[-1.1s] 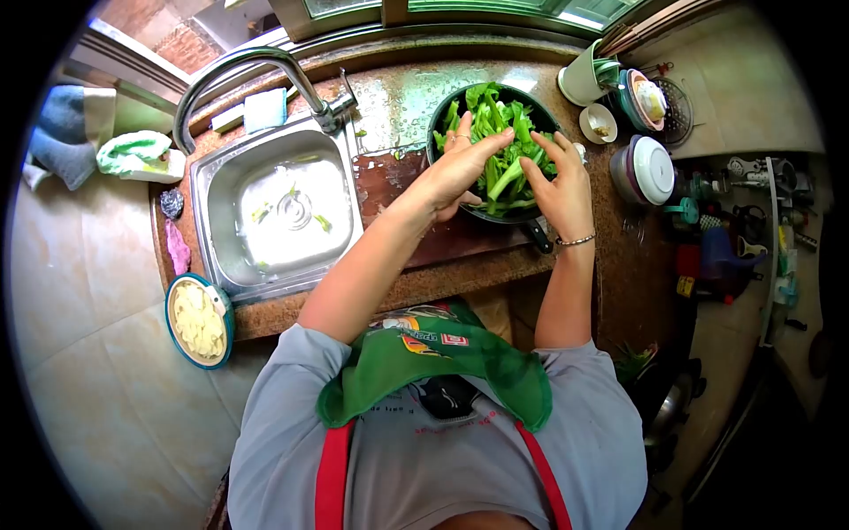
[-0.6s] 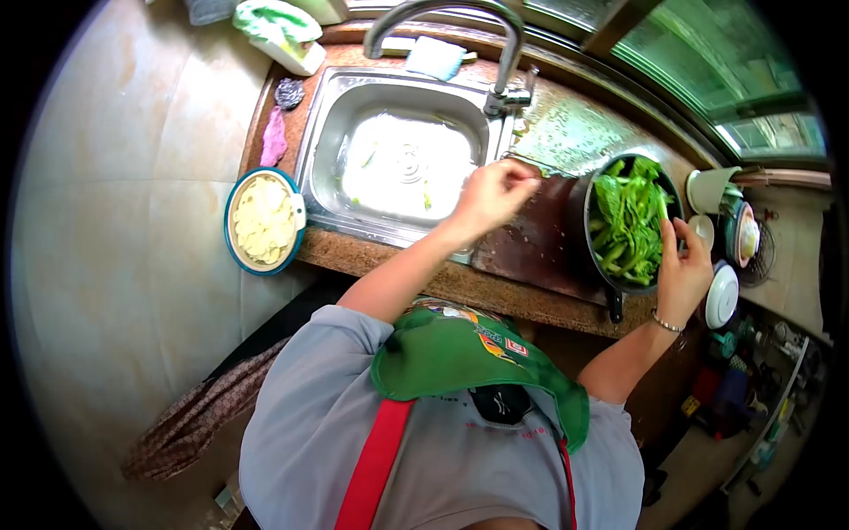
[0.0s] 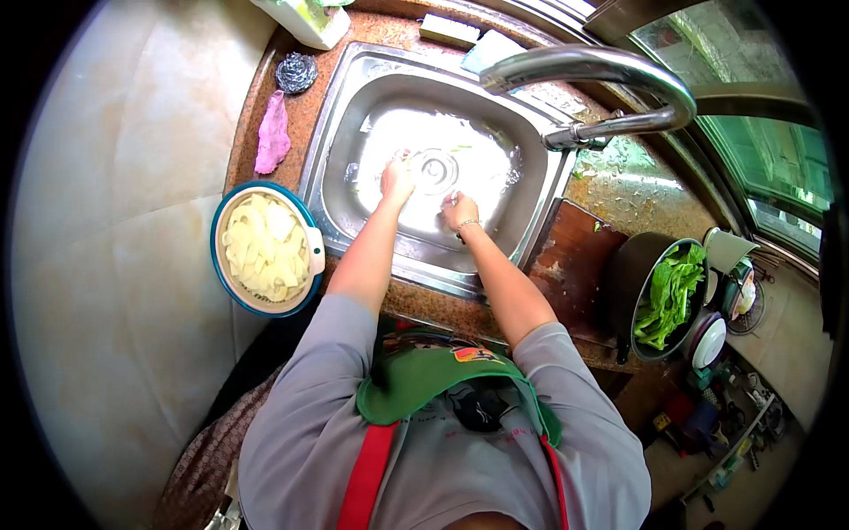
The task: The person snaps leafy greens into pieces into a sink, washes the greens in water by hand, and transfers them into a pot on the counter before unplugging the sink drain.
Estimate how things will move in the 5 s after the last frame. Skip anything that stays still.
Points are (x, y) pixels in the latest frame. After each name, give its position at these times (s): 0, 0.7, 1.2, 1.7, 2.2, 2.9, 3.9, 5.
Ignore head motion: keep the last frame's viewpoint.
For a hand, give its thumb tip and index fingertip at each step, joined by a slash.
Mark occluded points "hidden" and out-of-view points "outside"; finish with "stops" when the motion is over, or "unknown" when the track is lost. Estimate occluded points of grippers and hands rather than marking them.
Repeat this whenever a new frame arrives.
round metal drain stopper: (435, 170) (435, 170) (435, 170) (435, 170) (435, 170) (431, 171) (455, 198) (594, 310)
bunch of leafy greens: (670, 297) (670, 297) (670, 297) (684, 287) (668, 298) stops
small green vegetable scraps: (402, 159) (430, 167) (462, 177) hidden hidden hidden hidden hidden
left hand: (409, 169)/(399, 150) (394, 203)/(392, 205) (470, 171)/(473, 176) (672, 345)/(688, 307) (556, 263)/(554, 253) (407, 246)/(406, 241) (452, 257)/(451, 253) (585, 184)/(583, 180)
right hand: (442, 203)/(450, 200) (455, 157)/(460, 149) (494, 178)/(501, 182) (692, 336)/(710, 328) (626, 296)/(629, 294) (428, 166)/(429, 167) (454, 200)/(457, 194) (584, 329)/(592, 322)

